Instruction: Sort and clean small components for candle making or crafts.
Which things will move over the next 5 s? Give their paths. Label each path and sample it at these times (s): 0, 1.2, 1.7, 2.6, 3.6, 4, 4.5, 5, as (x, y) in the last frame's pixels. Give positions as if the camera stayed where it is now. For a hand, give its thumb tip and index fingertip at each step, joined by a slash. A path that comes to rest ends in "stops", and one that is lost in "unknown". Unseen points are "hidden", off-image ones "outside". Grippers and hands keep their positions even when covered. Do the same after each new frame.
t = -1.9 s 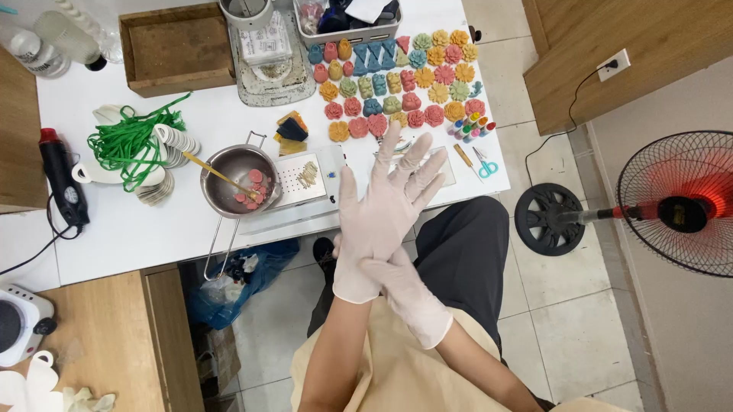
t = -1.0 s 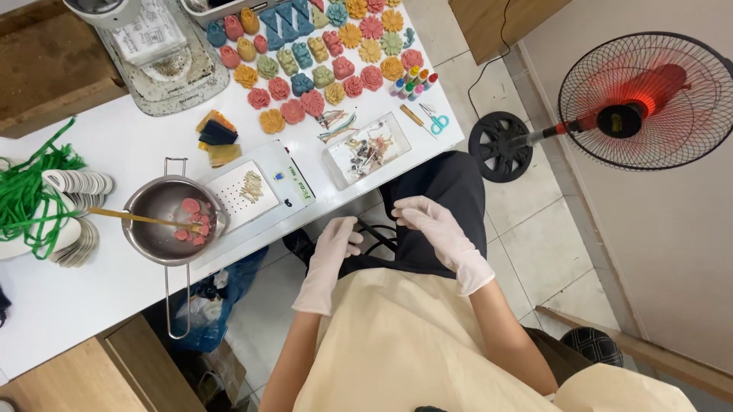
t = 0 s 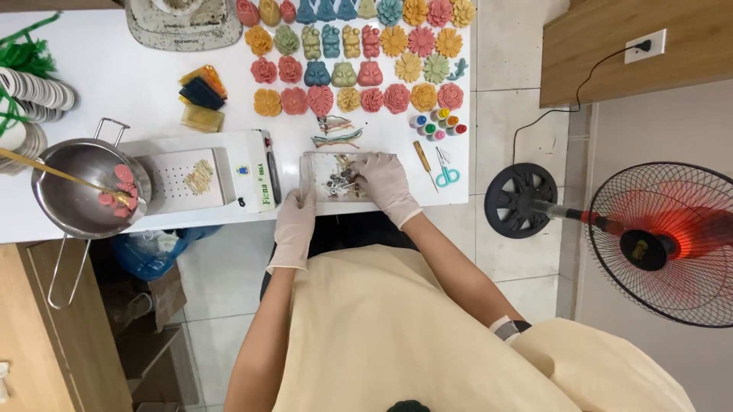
short beige wick piece: hidden hidden (375, 174) (334, 218) (162, 195) (164, 193) hidden hidden
left hand: (311, 190)/(303, 193) (317, 209)/(309, 201) (305, 225)/(293, 217) (332, 228)/(318, 206) (185, 239)/(152, 222) (198, 235)/(160, 210) (282, 237)/(261, 210) (301, 241)/(281, 210)
right hand: (359, 179)/(358, 167) (254, 199)/(238, 184) (374, 178)/(375, 169) (346, 227)/(342, 216) (158, 195)/(169, 186) (162, 188)/(170, 180) (356, 121)/(355, 124) (346, 110)/(346, 116)

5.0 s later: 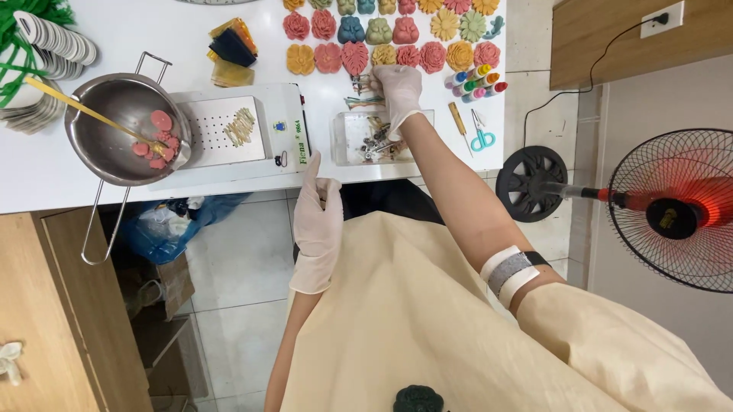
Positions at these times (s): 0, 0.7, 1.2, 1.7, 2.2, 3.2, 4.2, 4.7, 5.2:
wax-coated wick piece: hidden hidden hidden hidden (391, 133) (397, 170) (367, 78) hidden hidden
left hand: (338, 187)/(318, 155) (338, 181)/(328, 154) (346, 191)/(335, 164) (350, 189)/(341, 162) (353, 180)/(349, 160) (385, 180)/(392, 169) (364, 172)/(357, 146) (351, 173)/(348, 156) (356, 179)/(354, 163)
right hand: (374, 68)/(373, 74) (416, 110)/(417, 107) (403, 143)/(404, 131) (387, 141)/(394, 133) (400, 132)/(396, 127) (410, 171)/(405, 166) (374, 79)/(379, 74) (405, 132)/(409, 128) (392, 141)/(400, 131)

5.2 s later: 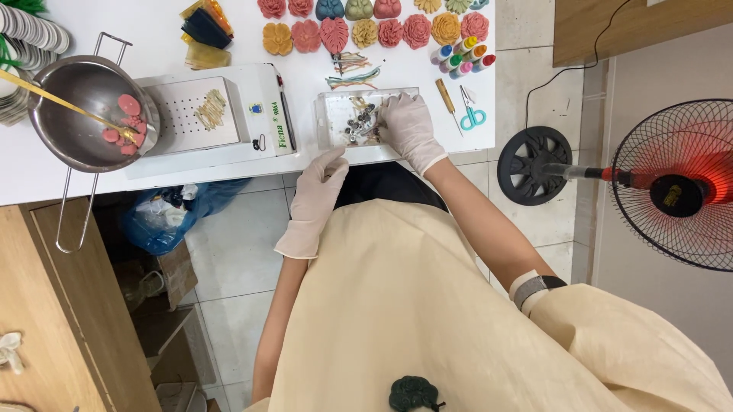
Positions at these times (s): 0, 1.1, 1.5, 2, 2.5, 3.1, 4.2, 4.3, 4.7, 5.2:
metal hex key: hidden (384, 119) (448, 116) (446, 119) stops
pink wax-coated wick piece: hidden hidden hidden hidden hidden (385, 121) (372, 127) (372, 128) hidden hidden
thin colored wick piece: hidden hidden hidden hidden hidden hidden hidden hidden (377, 116) (358, 129)
left hand: (344, 167)/(342, 151) (345, 172)/(342, 154) (349, 174)/(347, 157) (350, 177)/(347, 160) (344, 180)/(340, 163) (375, 132)/(371, 113) (366, 136)/(371, 134) (368, 138)/(372, 135) (354, 131)/(357, 133) (355, 134)/(355, 138)
right hand: (383, 128)/(390, 117) (390, 124)/(398, 118) (453, 125)/(456, 125) (394, 121)/(399, 118) (394, 120)/(401, 113) (395, 127)/(394, 120) (376, 132)/(372, 116) (378, 132)/(372, 122) (387, 119)/(392, 111) (370, 130)/(369, 128)

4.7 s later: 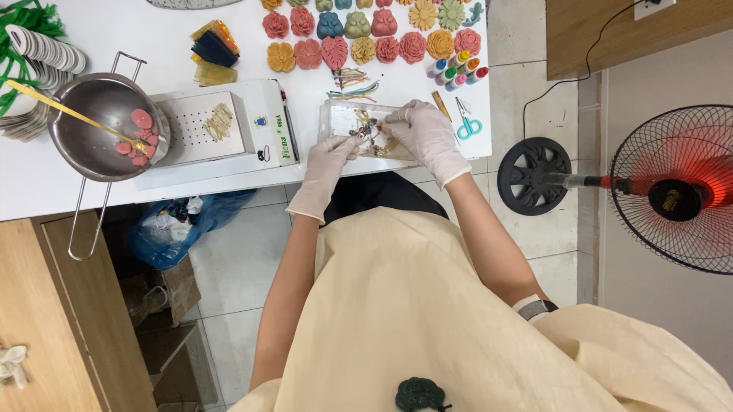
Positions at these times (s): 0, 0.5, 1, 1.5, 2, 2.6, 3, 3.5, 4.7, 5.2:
thin colored wick piece: (377, 126) (359, 139) (361, 136) (351, 72) hidden hidden hidden hidden hidden hidden
wax-coated wick piece: hidden hidden hidden hidden hidden hidden hidden hidden (373, 129) (374, 88)
left hand: (355, 141)/(358, 143) (356, 144)/(356, 147) (354, 145)/(355, 151) (340, 149)/(339, 146) (338, 161)/(338, 153) (343, 165)/(343, 159) (347, 166)/(348, 160) (349, 168)/(350, 161) (364, 132)/(367, 134) (347, 129)/(354, 125)
right hand: (387, 129)/(392, 121) (370, 140)/(369, 138) (370, 141)/(374, 137) (357, 74)/(360, 70) (400, 87)/(404, 81) (388, 122)/(397, 120) (388, 120)/(398, 117) (388, 126)/(397, 120) (381, 134)/(384, 120) (381, 92)/(388, 84)

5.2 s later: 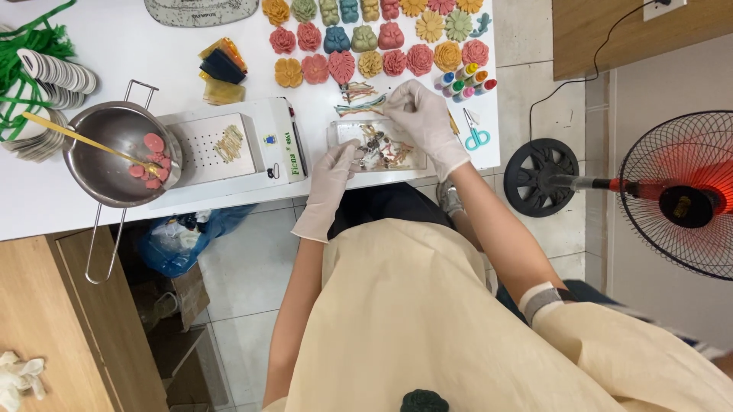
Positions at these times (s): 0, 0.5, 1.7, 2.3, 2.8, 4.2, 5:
clear plastic box: (379, 145) (379, 145) (379, 145) (379, 145) (372, 149) (363, 150) (363, 150)
wax-coated wick piece: (379, 110) (358, 84) hidden hidden hidden hidden hidden
short beige wick piece: hidden hidden hidden (379, 141) (372, 146) (227, 128) (227, 131)
left hand: (353, 149)/(360, 144) (353, 152)/(358, 146) (337, 168)/(345, 159) (350, 158)/(358, 151) (354, 142)/(356, 135) (213, 180)/(197, 169) (222, 174)/(200, 161)
right hand: (386, 114)/(392, 106) (369, 86)/(368, 79) (380, 140)/(386, 135) (389, 141)/(388, 141) (383, 151)/(381, 148) (231, 125)/(231, 121) (237, 130)/(232, 122)

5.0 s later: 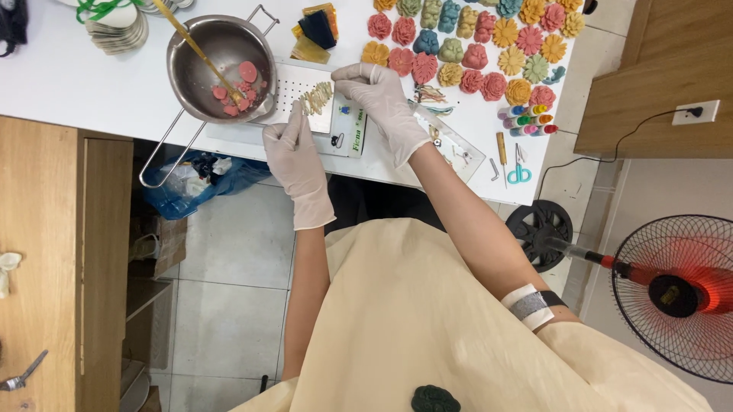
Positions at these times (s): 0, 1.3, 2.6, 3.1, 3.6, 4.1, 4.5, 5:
short beige wick piece: hidden (452, 154) (450, 154) (443, 156) (340, 99) (286, 109) (298, 107) (298, 107)
left hand: (307, 122)/(295, 102) (405, 159)/(405, 139) (449, 157)/(451, 149) (439, 158)/(441, 157) (340, 153)/(354, 148) (289, 142)/(270, 119) (305, 133)/(286, 105) (317, 135)/(296, 101)
right hand: (339, 87)/(336, 78) (462, 156)/(464, 155) (462, 161)/(463, 154) (457, 161)/(453, 158) (349, 103)/(348, 99) (287, 103)/(285, 93) (294, 92)/(293, 86) (454, 92)/(446, 91)

